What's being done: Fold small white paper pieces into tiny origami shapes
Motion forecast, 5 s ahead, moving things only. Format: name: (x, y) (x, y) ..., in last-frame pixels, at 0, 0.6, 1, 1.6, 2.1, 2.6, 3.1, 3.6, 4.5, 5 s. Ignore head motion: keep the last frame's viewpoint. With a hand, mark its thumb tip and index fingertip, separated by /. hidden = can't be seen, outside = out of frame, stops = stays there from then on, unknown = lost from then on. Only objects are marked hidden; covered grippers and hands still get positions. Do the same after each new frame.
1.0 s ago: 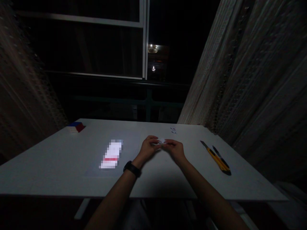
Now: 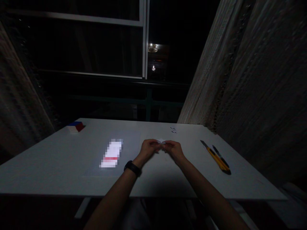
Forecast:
left hand: (162, 146)/(160, 144) (161, 147)/(159, 144) (162, 147)/(159, 145) (161, 147)/(157, 145) (161, 148)/(158, 145) (162, 148)/(158, 147) (161, 148)/(159, 146) (163, 150)/(159, 150) (160, 146)/(161, 147) (159, 147)/(160, 151)

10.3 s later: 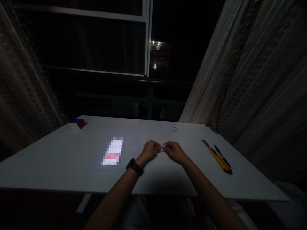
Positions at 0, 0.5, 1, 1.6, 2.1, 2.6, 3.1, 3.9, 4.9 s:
small white folded paper: (163, 148) (164, 148) (162, 147) (162, 145) (163, 145) (163, 145) (163, 145) (162, 142) (163, 141)
left hand: (160, 147)/(161, 152) (162, 147)/(162, 152) (161, 145)/(162, 149) (160, 143)/(161, 146) (161, 146)/(161, 150) (162, 147)/(162, 151) (161, 145)/(161, 150) (160, 143)/(161, 148) (163, 143)/(163, 141)
right hand: (163, 147)/(163, 149) (166, 147)/(166, 149) (163, 146)/(164, 148) (164, 148)/(164, 145) (164, 146)/(163, 148) (164, 146)/(164, 148) (164, 146)/(163, 149) (165, 140)/(164, 144) (165, 144)/(165, 140)

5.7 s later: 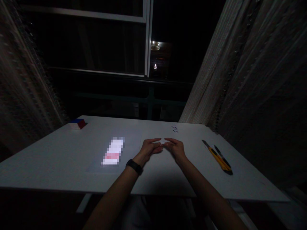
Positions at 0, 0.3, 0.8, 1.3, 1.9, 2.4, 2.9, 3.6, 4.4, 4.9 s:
left hand: (161, 144)/(161, 139) (163, 144)/(162, 140) (162, 146)/(161, 142) (161, 147)/(161, 144) (161, 148)/(161, 144) (162, 146)/(161, 142) (164, 145)/(163, 144) (160, 149)/(161, 149) (160, 146)/(163, 144) (159, 148)/(162, 149)
right hand: (166, 144)/(165, 140) (165, 145)/(164, 141) (164, 146)/(165, 142) (166, 148)/(165, 144) (165, 148)/(165, 144) (164, 147)/(162, 143) (165, 147)/(164, 146) (164, 148)/(164, 147) (165, 147)/(164, 144) (165, 148)/(163, 147)

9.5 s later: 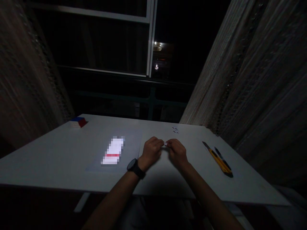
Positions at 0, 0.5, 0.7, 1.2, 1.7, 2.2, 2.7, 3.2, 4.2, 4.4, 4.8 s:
left hand: (159, 147)/(165, 146) (161, 145)/(163, 146) (160, 146)/(162, 147) (159, 135)/(162, 147) (161, 137)/(159, 148) (166, 140)/(164, 149) (165, 137)/(165, 147) (166, 138)/(163, 145) (170, 143)/(168, 143) (170, 144)/(168, 144) (165, 140)/(165, 145)
right hand: (170, 146)/(165, 147) (171, 146)/(166, 147) (170, 146)/(166, 146) (172, 146)/(168, 145) (166, 146)/(167, 140) (168, 140)/(166, 148) (169, 140)/(167, 147) (171, 140)/(166, 146) (168, 141)/(169, 147) (167, 142)/(171, 148) (166, 141)/(167, 147)

